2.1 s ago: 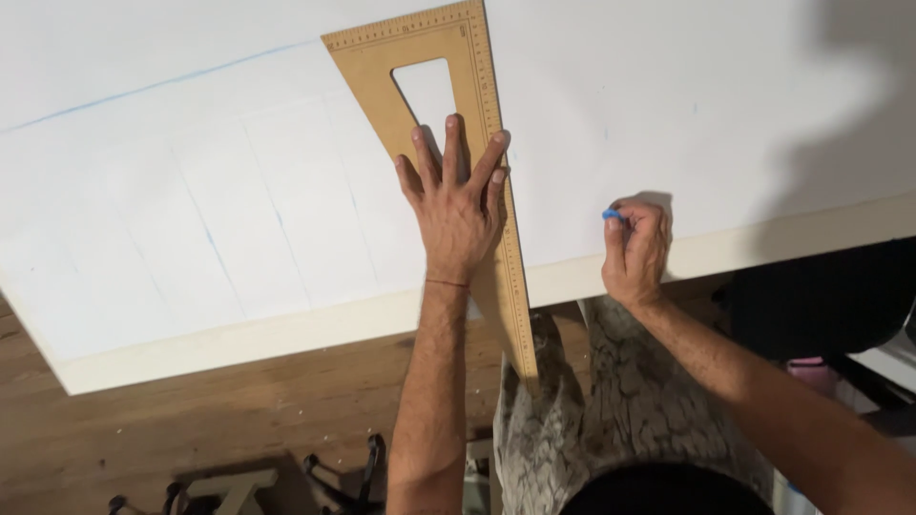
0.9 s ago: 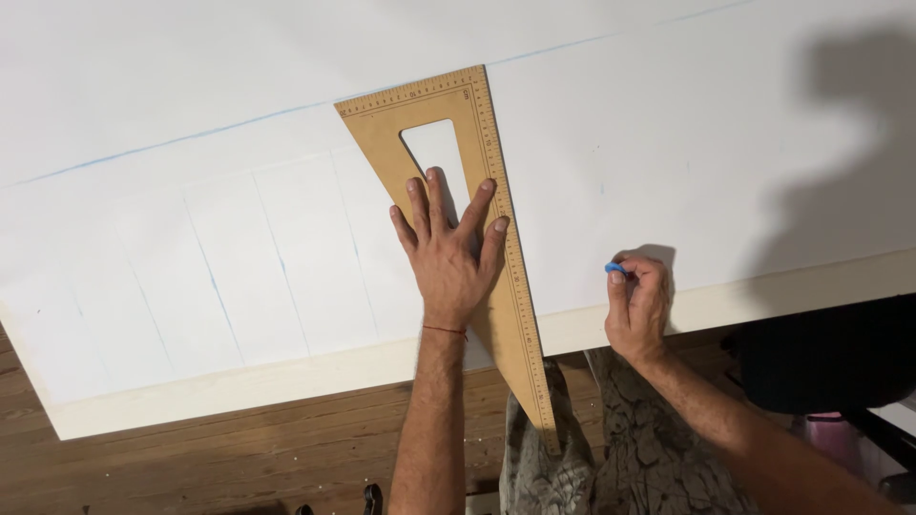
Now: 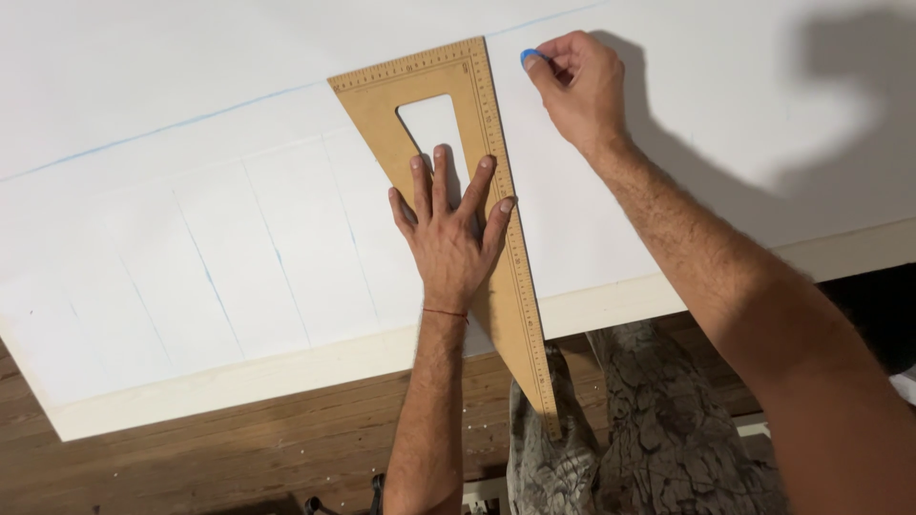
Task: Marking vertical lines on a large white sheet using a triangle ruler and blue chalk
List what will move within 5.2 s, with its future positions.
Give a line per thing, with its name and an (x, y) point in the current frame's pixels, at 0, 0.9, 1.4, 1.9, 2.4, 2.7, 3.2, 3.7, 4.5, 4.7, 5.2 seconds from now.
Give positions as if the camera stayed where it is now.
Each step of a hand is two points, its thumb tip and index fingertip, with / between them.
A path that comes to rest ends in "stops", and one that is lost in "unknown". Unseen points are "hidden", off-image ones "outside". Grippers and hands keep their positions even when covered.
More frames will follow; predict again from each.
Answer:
wooden triangle ruler: (474, 192) (476, 185) (471, 182) (476, 176) (481, 168) (429, 211) (486, 185) (457, 225) (462, 188) stops
blue tailor's chalk: (530, 57) (494, 25) (490, 32) (511, 120) (558, 296) (659, 221) (628, 239) (572, 282) (581, 201) (555, 107) (481, 49)
left hand: (508, 200)/(488, 157) (509, 203)/(489, 159) (505, 201)/(486, 161) (512, 194)/(491, 152) (518, 186)/(497, 145) (464, 221)/(438, 184) (523, 200)/(497, 159) (492, 238)/(470, 201) (498, 200)/(472, 165) (494, 203)/(470, 167) (490, 208)/(470, 173)
right hand: (527, 53)/(537, 58) (495, 28)/(513, 47) (487, 36)/(491, 36) (507, 124)/(514, 128) (553, 307)/(556, 292) (653, 232)/(660, 217) (628, 244)/(634, 233) (572, 287)/(578, 276) (582, 205)/(589, 196) (554, 115)/(562, 110) (478, 51)/(481, 47)

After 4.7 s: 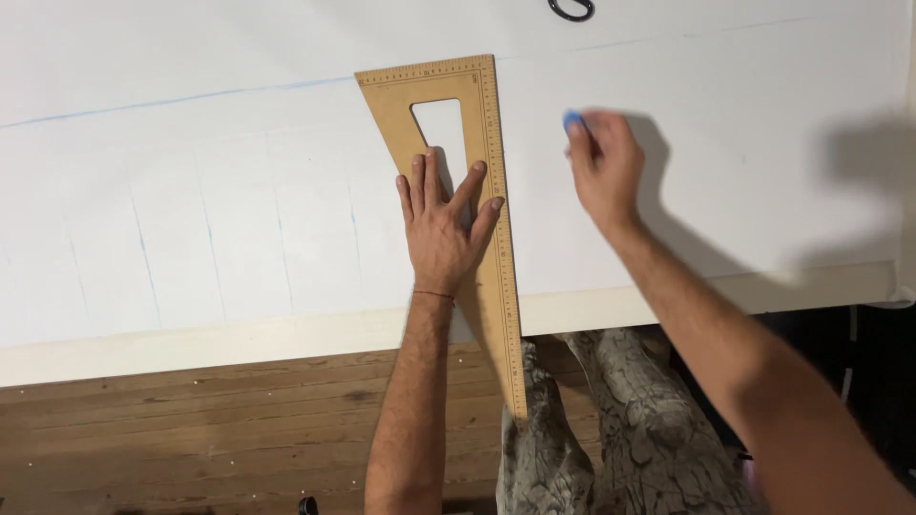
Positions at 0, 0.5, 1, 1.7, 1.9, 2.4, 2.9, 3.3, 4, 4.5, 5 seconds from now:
wooden triangle ruler: (469, 187) (471, 191) (470, 185) (470, 181) (474, 183) (441, 223) (495, 185) (502, 195) (479, 201) (479, 198) (486, 191)
blue tailor's chalk: (572, 122) (505, 58) (502, 65) (512, 154) (526, 267) (617, 249) (622, 232) (606, 249) (516, 61) (510, 66) (513, 82)
left hand: (502, 204)/(482, 167) (498, 208)/(483, 171) (498, 208)/(482, 171) (504, 207)/(485, 168) (513, 205)/(491, 166) (480, 233)/(455, 195) (532, 202)/(510, 163) (538, 213)/(515, 174) (509, 219)/(491, 177) (510, 216)/(492, 177) (513, 212)/(495, 175)
right hand: (571, 129)/(578, 126) (502, 60)/(505, 57) (500, 68)/(510, 79) (507, 162)/(523, 174) (518, 275)/(525, 272) (617, 259)/(620, 240) (626, 237)/(629, 225) (608, 254)/(611, 241) (515, 68)/(515, 60) (509, 72)/(510, 61) (508, 90)/(513, 86)

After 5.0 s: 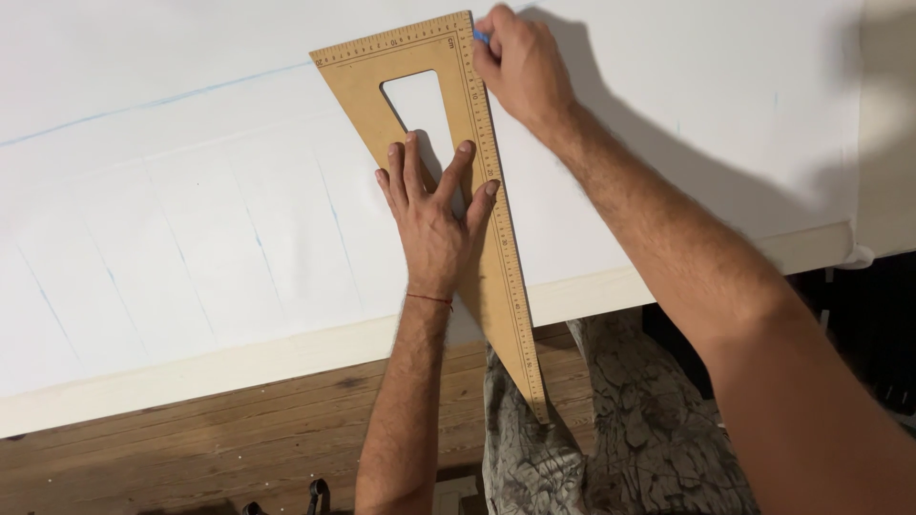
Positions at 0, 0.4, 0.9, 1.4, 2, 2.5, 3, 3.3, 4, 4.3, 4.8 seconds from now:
wooden triangle ruler: (461, 166) (460, 165) (464, 161) (480, 164) (465, 182) (467, 175) (469, 173) (469, 170) (469, 170) (467, 164) (435, 188)
blue tailor's chalk: (481, 36) (520, 229) (547, 277) (596, 194) (555, 123) (487, 14) (491, 11) (493, 9) (499, 88) (525, 231) (613, 231)
left hand: (492, 185)/(469, 147) (502, 182)/(469, 142) (499, 180)/(468, 138) (521, 182)/(490, 141) (506, 191)/(476, 150) (500, 194)/(474, 155) (504, 192)/(475, 153) (502, 189)/(475, 149) (504, 188)/(477, 148) (508, 182)/(476, 141) (475, 203)/(441, 165)
right hand: (477, 46)/(481, 40) (516, 238)/(520, 228) (547, 283)/(550, 281) (597, 201)/(599, 185) (552, 134)/(555, 119) (482, 20)/(507, 43) unknown

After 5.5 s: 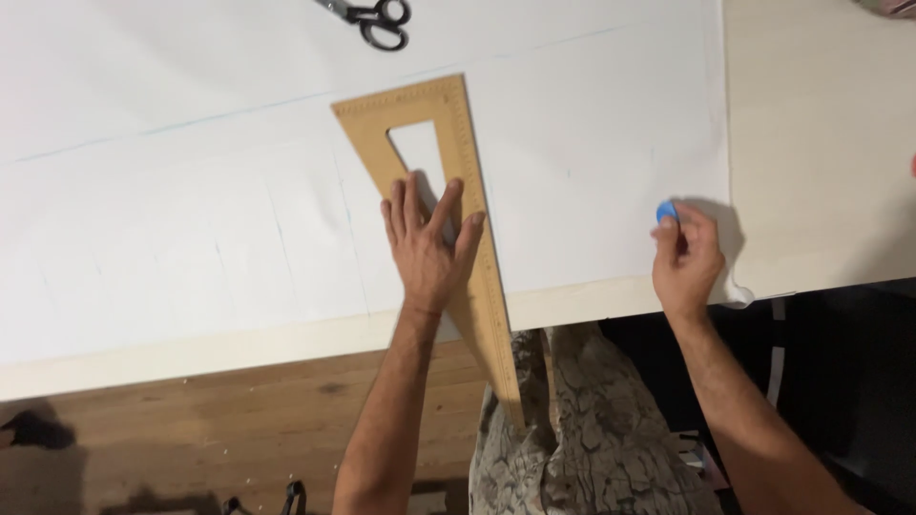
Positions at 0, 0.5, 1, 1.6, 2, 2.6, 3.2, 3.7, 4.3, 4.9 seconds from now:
wooden triangle ruler: (449, 200) (454, 195) (463, 194) (459, 188) (497, 178) (485, 192) (490, 194) (489, 193) (519, 189) (543, 195)
blue tailor's chalk: (666, 212) (487, 72) (490, 101) (586, 258) (648, 204) (628, 124) (541, 53) (566, 189) (741, 237) (676, 59)
left hand: (485, 220)/(459, 184) (487, 210)/(463, 175) (485, 208)/(470, 174) (490, 202)/(468, 167) (533, 195)/(506, 157) (517, 207)/(491, 168) (522, 212)/(499, 174) (522, 212)/(495, 173) (556, 214)/(526, 170) (581, 213)/(551, 170)
right hand: (664, 220)/(674, 209) (489, 74)/(491, 68) (486, 108)/(494, 118) (572, 280)/(577, 273) (611, 211)/(615, 199) (571, 142)/(574, 124) (503, 66)/(503, 51) (518, 198)/(521, 195) (652, 257)/(659, 238) (594, 95)/(597, 73)

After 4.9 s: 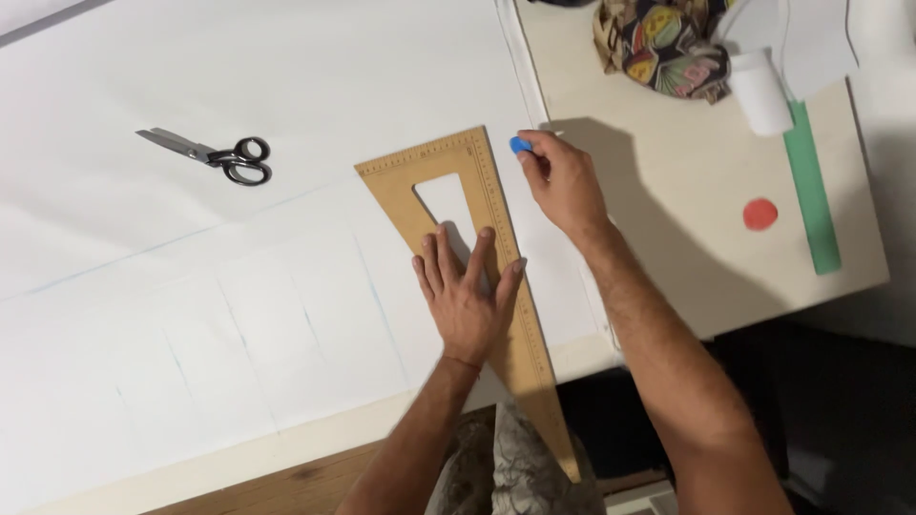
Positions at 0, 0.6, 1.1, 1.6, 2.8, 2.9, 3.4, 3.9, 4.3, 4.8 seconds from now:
wooden triangle ruler: (482, 255) (475, 243) (467, 245) (473, 245) (361, 346) (376, 369) (328, 346) (246, 302) (217, 239) (217, 239)
blue tailor's chalk: (520, 145) (508, 119) (480, 127) (486, 150) (696, 263) (696, 263) (696, 263) (696, 263) hidden hidden
black-handled scissors: (213, 157) (213, 157) (213, 157) (213, 157) (213, 157) (213, 157) (213, 157) (213, 157) (226, 76) (274, 114)
left hand: (522, 268)/(487, 230) (506, 268)/(475, 236) (516, 263)/(480, 231) (512, 263)/(482, 231) (399, 307)/(366, 282) (417, 328)/(378, 301) (396, 311)/(363, 274) (327, 231)/(298, 199) (277, 74)/(274, 32) (329, 77)/(338, 55)
right hand: (519, 154)/(517, 135) (508, 131)/(506, 115) (483, 133)/(482, 116) (486, 154)/(484, 145) (650, 267)/(700, 223) (596, 324)/(636, 276) (492, 296)/(476, 263) (427, 170)/(412, 118) (534, 254)/(532, 217) (527, 217)/(524, 183)

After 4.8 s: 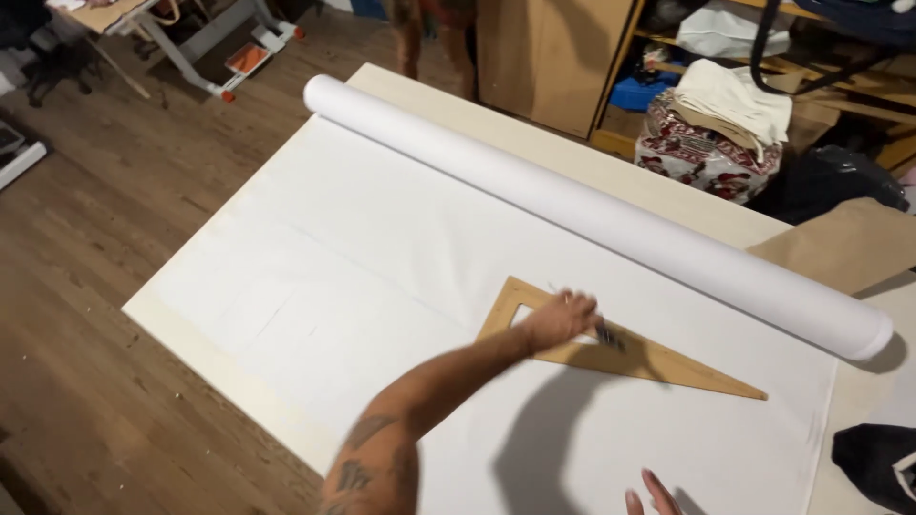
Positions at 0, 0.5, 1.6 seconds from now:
black-handled scissors: (591, 322) (373, 484) (241, 417)
left hand: (581, 323)/(595, 321) (395, 486)/(400, 469) (260, 396)/(286, 382)
right hand: (630, 488)/(638, 468) (413, 492)/(404, 483) (246, 451)/(265, 442)

